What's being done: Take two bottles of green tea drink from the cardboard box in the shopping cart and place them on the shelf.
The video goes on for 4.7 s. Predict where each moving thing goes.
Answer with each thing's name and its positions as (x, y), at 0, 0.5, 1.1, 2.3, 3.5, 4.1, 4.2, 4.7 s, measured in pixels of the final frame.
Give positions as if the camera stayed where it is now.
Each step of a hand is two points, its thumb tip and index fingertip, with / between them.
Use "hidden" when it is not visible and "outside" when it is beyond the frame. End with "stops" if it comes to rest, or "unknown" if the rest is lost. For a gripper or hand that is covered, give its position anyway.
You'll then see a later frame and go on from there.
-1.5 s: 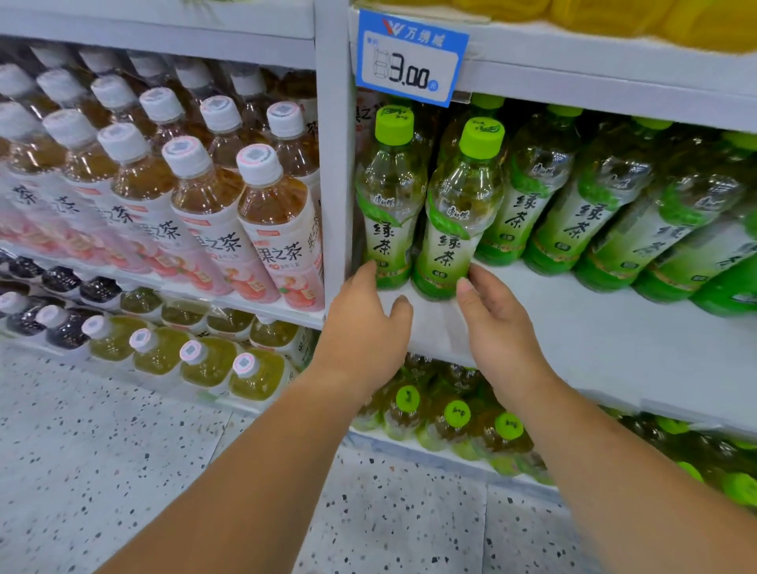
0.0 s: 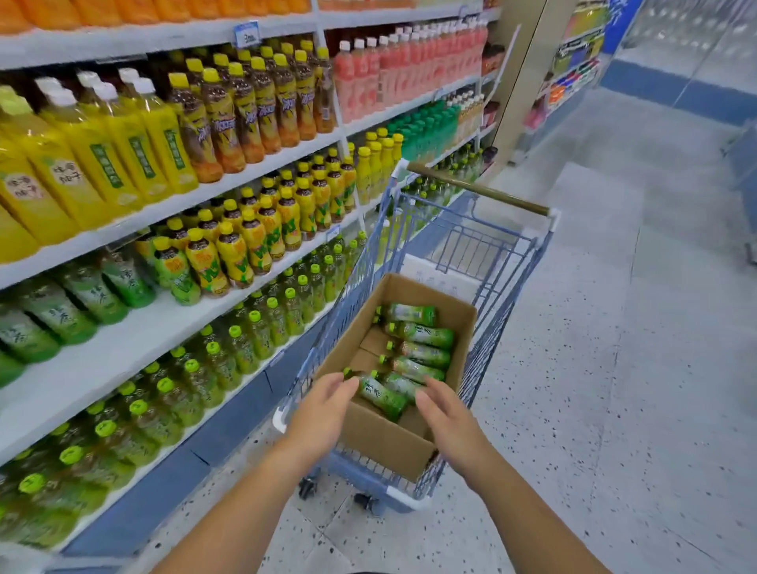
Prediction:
green tea bottle: (378, 393) (378, 393) (379, 377) (377, 401) (369, 401) (356, 362) (348, 355) (300, 363)
green tea bottle: (402, 386) (402, 386) (402, 386) (402, 386) (379, 373) (402, 327) (400, 324) (361, 310)
green tea bottle: (423, 335) (423, 335) (414, 322) (423, 330) stops
left hand: (354, 372)/(349, 368) (378, 345)/(379, 351) (373, 355)/(378, 361) (391, 381)/(380, 393) (386, 380)/(374, 386) (368, 333)/(365, 344) (360, 324)/(358, 335) (321, 333)/(306, 345)
right hand: (418, 386)/(423, 368) (431, 341)/(435, 332) (418, 322)/(423, 314) (422, 325)/(423, 331) (376, 376)/(379, 383) (401, 329)/(398, 329) (399, 319)/(397, 323) (364, 292)/(348, 309)

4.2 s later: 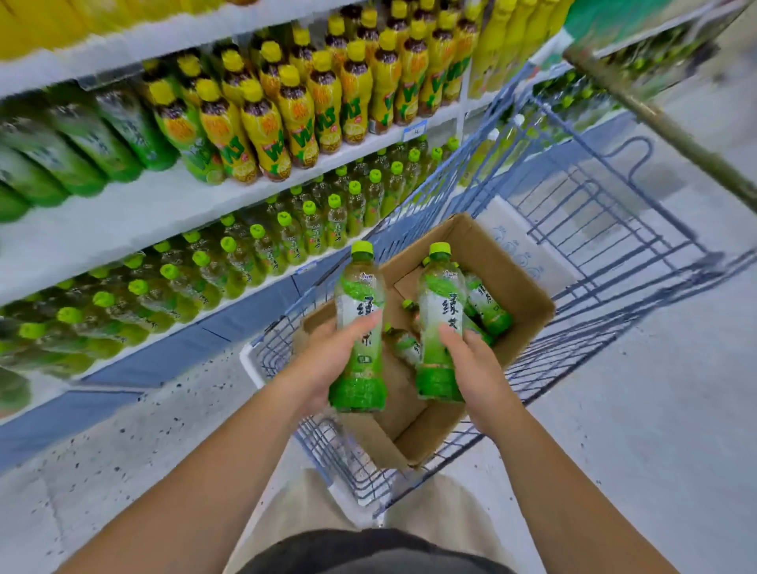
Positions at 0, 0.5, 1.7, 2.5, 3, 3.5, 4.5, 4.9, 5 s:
green tea bottle: (360, 331) (233, 405) outside outside outside outside outside outside outside
green tea bottle: (441, 325) (361, 342) (32, 209) (32, 189) (7, 176) (1, 172) (11, 174) (11, 186) (11, 186)
left hand: (379, 313)/(377, 318) (257, 387)/(253, 367) outside (16, 243)/(6, 244) (9, 233)/(10, 249) (2, 236)/outside outside outside outside
right hand: (441, 323)/(436, 327) (367, 328)/(350, 314) (40, 236)/(40, 228) (58, 232)/(61, 207) (45, 221)/(49, 196) (35, 218)/(50, 197) (46, 218)/(54, 197) (20, 241)/(48, 232) (4, 259)/(44, 248)

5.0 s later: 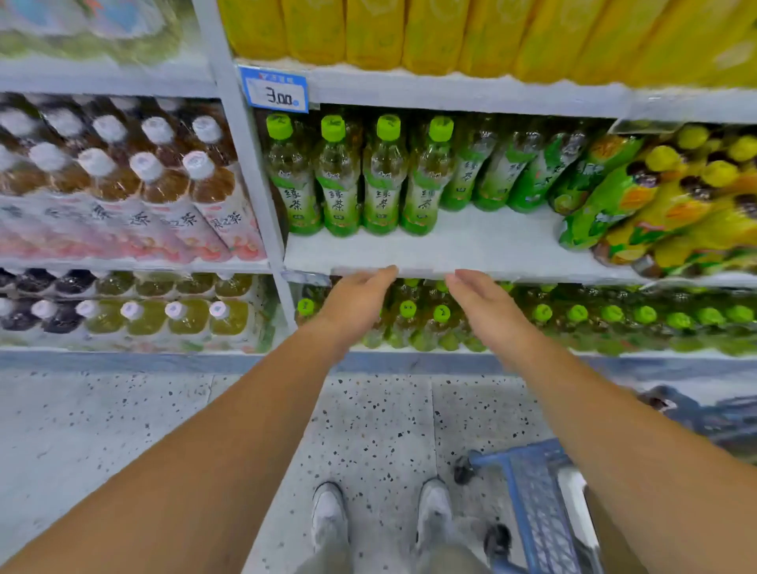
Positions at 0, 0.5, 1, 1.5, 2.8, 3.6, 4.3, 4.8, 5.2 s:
green tea bottle: hidden outside outside outside outside outside outside hidden (649, 562)
left hand: (395, 260)/(384, 271) (636, 514)/(615, 488) unknown
right hand: (451, 270)/(455, 263) outside unknown

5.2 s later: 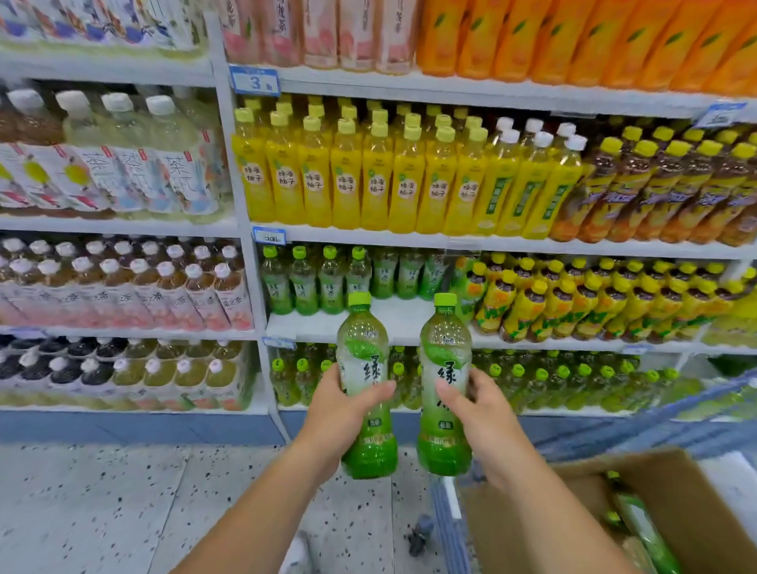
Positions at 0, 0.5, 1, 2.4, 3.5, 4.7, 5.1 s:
green tea bottle: (365, 388) (369, 304) (393, 284) (384, 275) (384, 278) (397, 296) (397, 296)
green tea bottle: (445, 386) (417, 310) (423, 291) (417, 275) (414, 277) (427, 298) (427, 298)
left hand: (395, 384)/(373, 365) (388, 317)/(378, 303) (401, 301)/(394, 283) (387, 305)/(376, 299) (383, 309)/(369, 298) (487, 466)/(486, 443) outside
right hand: (434, 379)/(440, 367) (410, 308)/(420, 303) (417, 300)/(422, 288) (406, 307)/(411, 292) (404, 309)/(411, 294) (565, 543)/(583, 531) outside

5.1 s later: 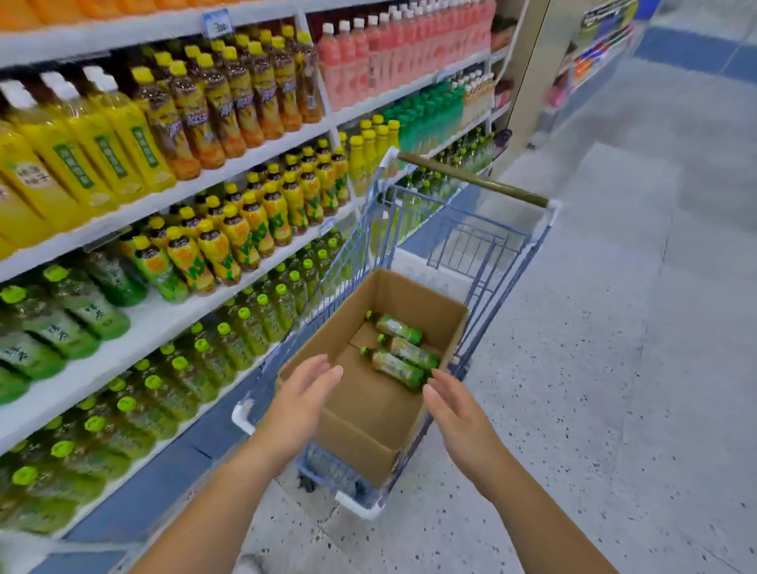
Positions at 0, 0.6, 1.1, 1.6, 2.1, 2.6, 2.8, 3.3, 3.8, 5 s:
green tea bottle: (395, 368) (395, 368) (395, 368) (394, 366) (380, 375) (378, 369) (374, 378) (363, 336) (214, 397) outside
green tea bottle: (410, 352) (410, 352) (410, 352) (409, 350) (405, 350) (406, 351) (406, 348) (392, 304) (271, 336) (95, 311)
left hand: (339, 363)/(334, 349) (357, 338)/(349, 343) (383, 361)/(368, 368) (395, 360)/(392, 367) (384, 371)/(371, 371) (390, 369)/(358, 357) (387, 377)/(369, 381) (383, 339)/(370, 340) (234, 404)/(208, 392) (15, 370)/outside
right hand: (429, 382)/(433, 363) (418, 322)/(419, 314) (414, 329)/(421, 326) (414, 355)/(422, 346) (410, 361)/(415, 350) (408, 362)/(414, 350) (404, 355)/(410, 353) (397, 313)/(393, 318) (275, 355)/(264, 354) (91, 321)/(94, 316)

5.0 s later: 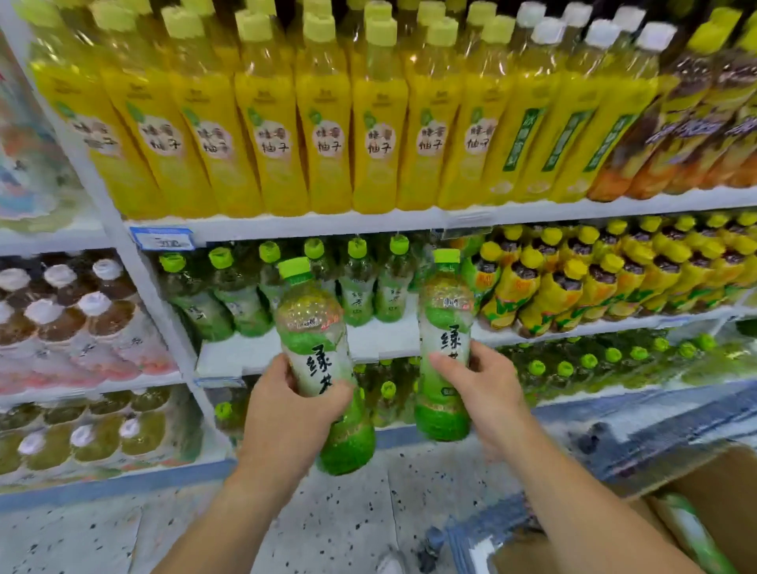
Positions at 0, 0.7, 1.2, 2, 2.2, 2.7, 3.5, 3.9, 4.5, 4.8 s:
green tea bottle: (322, 367) hidden hidden (274, 322) (237, 322) (202, 319) (191, 323) (190, 325) (160, 338) (160, 338)
green tea bottle: (445, 347) (436, 282) (437, 272) (420, 278) stops
right hand: (429, 351)/(432, 343) (422, 304)/(429, 290) (419, 308)/(428, 293) (362, 325)/(366, 318) (256, 346)/(260, 327) (211, 344)/(210, 322) (205, 349)/(211, 324) (211, 347)/(221, 325) (229, 407)/(260, 387) (278, 503)/(311, 469)

